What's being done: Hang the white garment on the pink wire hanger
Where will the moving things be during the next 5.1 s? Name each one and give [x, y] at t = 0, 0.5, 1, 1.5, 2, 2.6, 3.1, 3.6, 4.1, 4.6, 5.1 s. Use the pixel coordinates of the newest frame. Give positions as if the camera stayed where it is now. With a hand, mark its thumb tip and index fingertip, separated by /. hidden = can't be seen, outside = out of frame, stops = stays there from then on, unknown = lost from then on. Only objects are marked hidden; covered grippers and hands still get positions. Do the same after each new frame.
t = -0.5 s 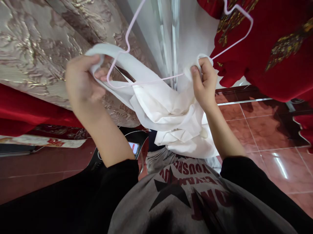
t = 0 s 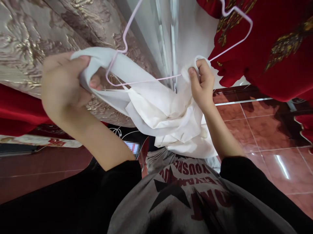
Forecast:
white garment: [171, 117] [173, 117] [173, 118] [179, 116] [182, 112] [182, 112] [181, 112] [180, 113] [180, 115] [183, 116] [183, 118]
pink wire hanger: [179, 39] [184, 38] [177, 37] [170, 30] [168, 27] [168, 28] [172, 27] [175, 25] [179, 19] [179, 27] [177, 30]
left hand: [40, 45]/[55, 52] [125, 47]/[124, 56] [123, 38]/[119, 59] [123, 41]/[125, 55] [121, 43]/[123, 55] [120, 40]/[123, 55] [124, 44]/[126, 58] [118, 41]/[120, 58] [134, 73]/[113, 61] [154, 74]/[148, 83] [138, 67]/[136, 71]
right hand: [190, 68]/[191, 74] [189, 71]/[191, 76] [192, 68]/[192, 78] [248, 32]/[236, 37] [247, 8]/[246, 6] [252, 5]/[242, 7] [236, 9]/[242, 19] outside/[257, 6] [203, 51]/[202, 37] [174, 68]/[175, 68] [172, 73]/[174, 72]

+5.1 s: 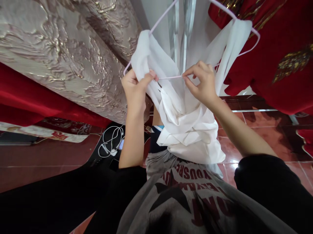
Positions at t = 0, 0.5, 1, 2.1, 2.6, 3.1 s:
pink wire hanger: [192, 40] [188, 43] [178, 41] stops
left hand: [152, 71]/[150, 74] [123, 78]/[131, 74] [143, 68]/[151, 80] [142, 67]/[149, 81] [145, 69]/[152, 81] [146, 66]/[154, 81]
right hand: [182, 79]/[183, 77] [183, 79]/[180, 79] [205, 74]/[202, 70] [258, 46]/[252, 50] [260, 53]/[256, 60] [205, 65]/[206, 71]

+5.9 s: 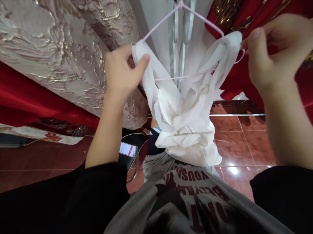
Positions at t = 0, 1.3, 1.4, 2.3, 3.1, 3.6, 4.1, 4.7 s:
white garment: [187, 118] [187, 125] [188, 125] [186, 124] [190, 122] [190, 125] [188, 126] [184, 127]
pink wire hanger: [182, 49] [182, 53] [182, 53] [178, 53] [178, 53] [179, 53] [177, 55] [182, 52]
left hand: [148, 58]/[139, 67] [154, 79]/[156, 77] [144, 67]/[148, 63] [145, 74]/[153, 88] [138, 72]/[150, 87] [141, 74]/[150, 87] [145, 77]/[150, 87] [120, 91]/[119, 87]
right hand: [254, 34]/[241, 54] [184, 88]/[176, 84] [185, 87]/[177, 84] [206, 83]/[219, 67] [230, 43]/[226, 41] [226, 70]/[223, 62] [208, 82]/[199, 82] [205, 76]/[204, 83]

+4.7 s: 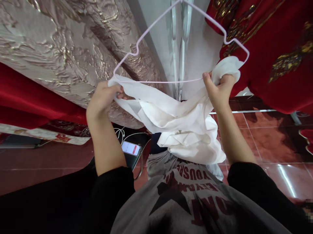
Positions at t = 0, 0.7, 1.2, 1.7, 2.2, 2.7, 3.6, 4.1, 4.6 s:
white garment: [186, 125] [183, 122] [183, 121] [185, 119] [187, 120] [187, 117] [184, 120] [182, 122] [184, 124]
left hand: [122, 91]/[120, 88] [108, 54]/[95, 37] [131, 53]/[132, 37] [136, 56]/[141, 56] [136, 62]/[140, 58] [140, 65]/[140, 60] [144, 75]/[136, 61] [162, 93]/[153, 84] [157, 92]/[157, 88]
right hand: [206, 72]/[205, 80] [200, 74]/[201, 83] [200, 75]/[199, 83] [223, 80]/[209, 87] [238, 78]/[239, 79] [252, 42]/[252, 41] [185, 81]/[181, 75] [185, 88]/[178, 83] [190, 86]/[181, 84]

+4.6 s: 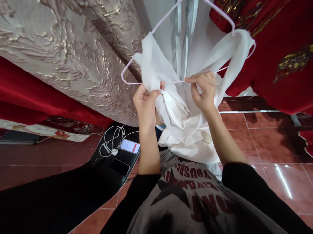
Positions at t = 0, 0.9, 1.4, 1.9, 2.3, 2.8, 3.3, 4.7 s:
white garment: [187, 122] [188, 123] [192, 121] [194, 119] [197, 119] [194, 122] [187, 126] [192, 127]
pink wire hanger: [190, 45] [179, 46] [180, 47] [186, 47] [185, 45] [188, 45] [196, 43] [199, 43]
left hand: [160, 89]/[160, 85] [145, 83]/[156, 82] [150, 79]/[157, 86] [147, 81]/[155, 86] [147, 82]/[153, 85] [152, 83]/[158, 85] [172, 88]/[169, 87] [184, 89]/[169, 83]
right hand: [194, 84]/[184, 82] [189, 88]/[179, 84] [219, 81]/[230, 69] [252, 66]/[248, 71] [266, 51]/[268, 53] [237, 70]/[235, 76] [192, 84]/[194, 72] [186, 91]/[187, 93]

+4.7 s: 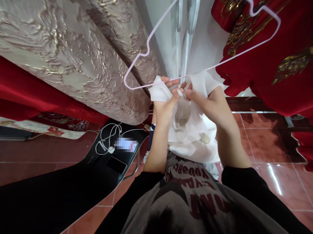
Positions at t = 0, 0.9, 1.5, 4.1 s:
white garment: [191, 127] [187, 126] [178, 122] [187, 120]
pink wire hanger: [201, 40] [193, 42] [198, 42] [188, 39]
left hand: [183, 88]/[168, 81] [160, 90]/[161, 84] [119, 50]/[136, 51] [158, 66]/[138, 45]
right hand: [186, 90]/[187, 92] [198, 67]/[195, 69] [196, 72]/[195, 73] [186, 86]/[182, 77]

